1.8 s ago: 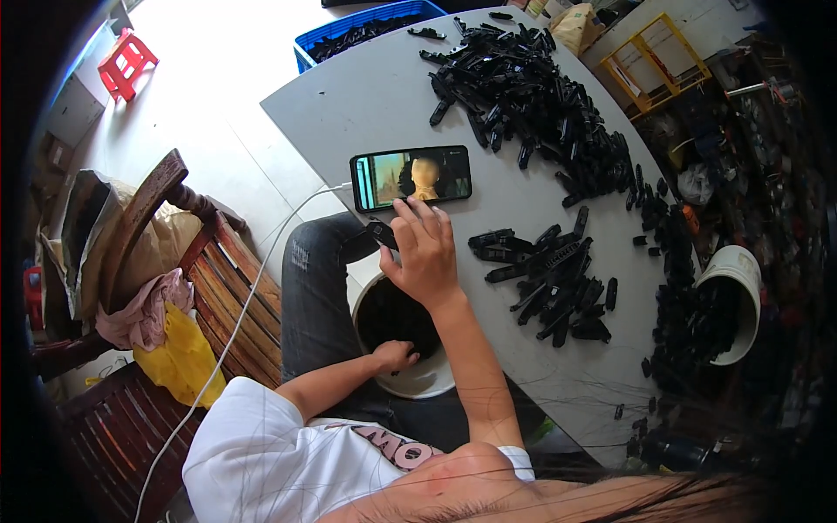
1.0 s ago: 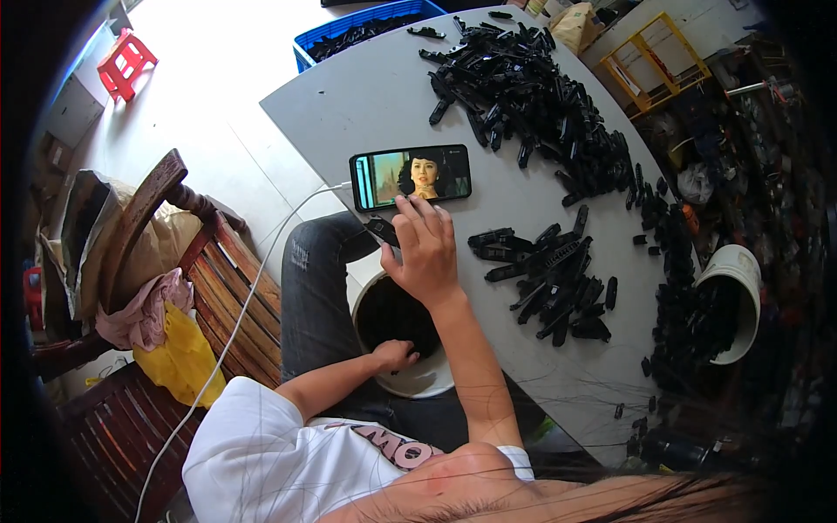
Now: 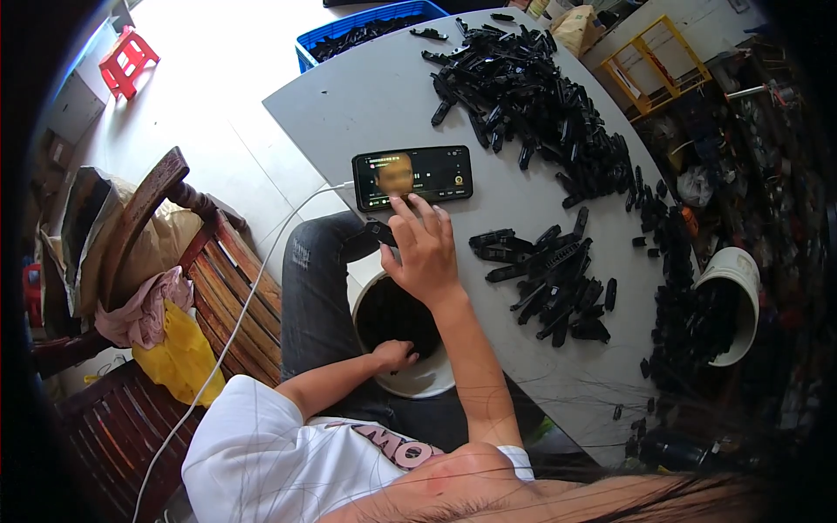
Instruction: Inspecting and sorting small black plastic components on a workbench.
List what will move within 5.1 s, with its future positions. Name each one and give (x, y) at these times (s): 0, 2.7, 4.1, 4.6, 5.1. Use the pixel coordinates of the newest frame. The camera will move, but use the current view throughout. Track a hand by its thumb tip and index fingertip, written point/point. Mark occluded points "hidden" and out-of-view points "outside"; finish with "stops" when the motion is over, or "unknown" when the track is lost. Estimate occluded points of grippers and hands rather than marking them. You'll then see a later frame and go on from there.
black plastic component: (381, 233) hidden (405, 219) (439, 259) (464, 350)
black plastic component: (407, 357) (407, 356) (408, 355) (417, 349) (458, 330)
left hand: (418, 357)/(407, 354) (418, 357)/(409, 352) (418, 356)/(410, 350) (425, 332)/(423, 336) (452, 353)/(460, 331)

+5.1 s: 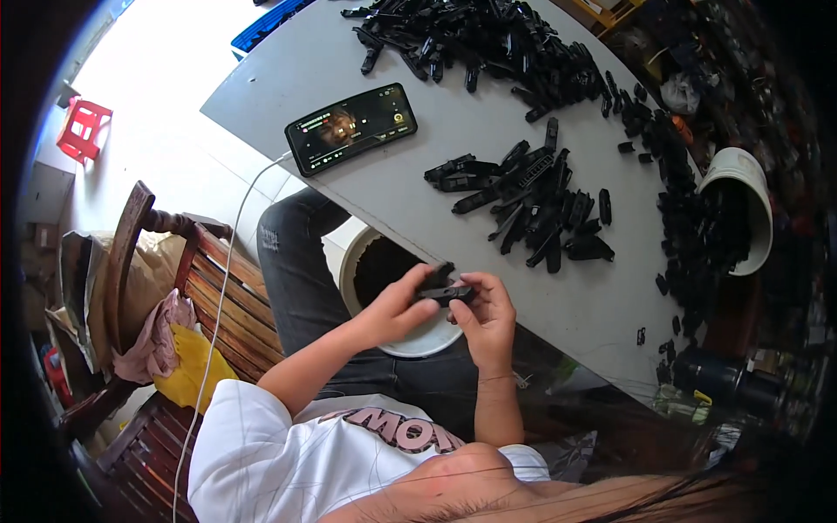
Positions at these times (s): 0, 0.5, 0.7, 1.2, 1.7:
black plastic component: (447, 294) (461, 310) (487, 303) (495, 217) (498, 267)
black plastic component: (553, 255) (553, 255) (553, 255) (551, 262) (513, 293)
left hand: (434, 301)/(440, 276) (458, 331)/(469, 308) (463, 317)/(477, 293) (471, 238)/(478, 230) (487, 285)/(490, 256)
right hand: (455, 302)/(463, 277) (465, 314)/(471, 288) (496, 305)/(499, 288) (543, 270)/(561, 258) (502, 293)/(508, 279)

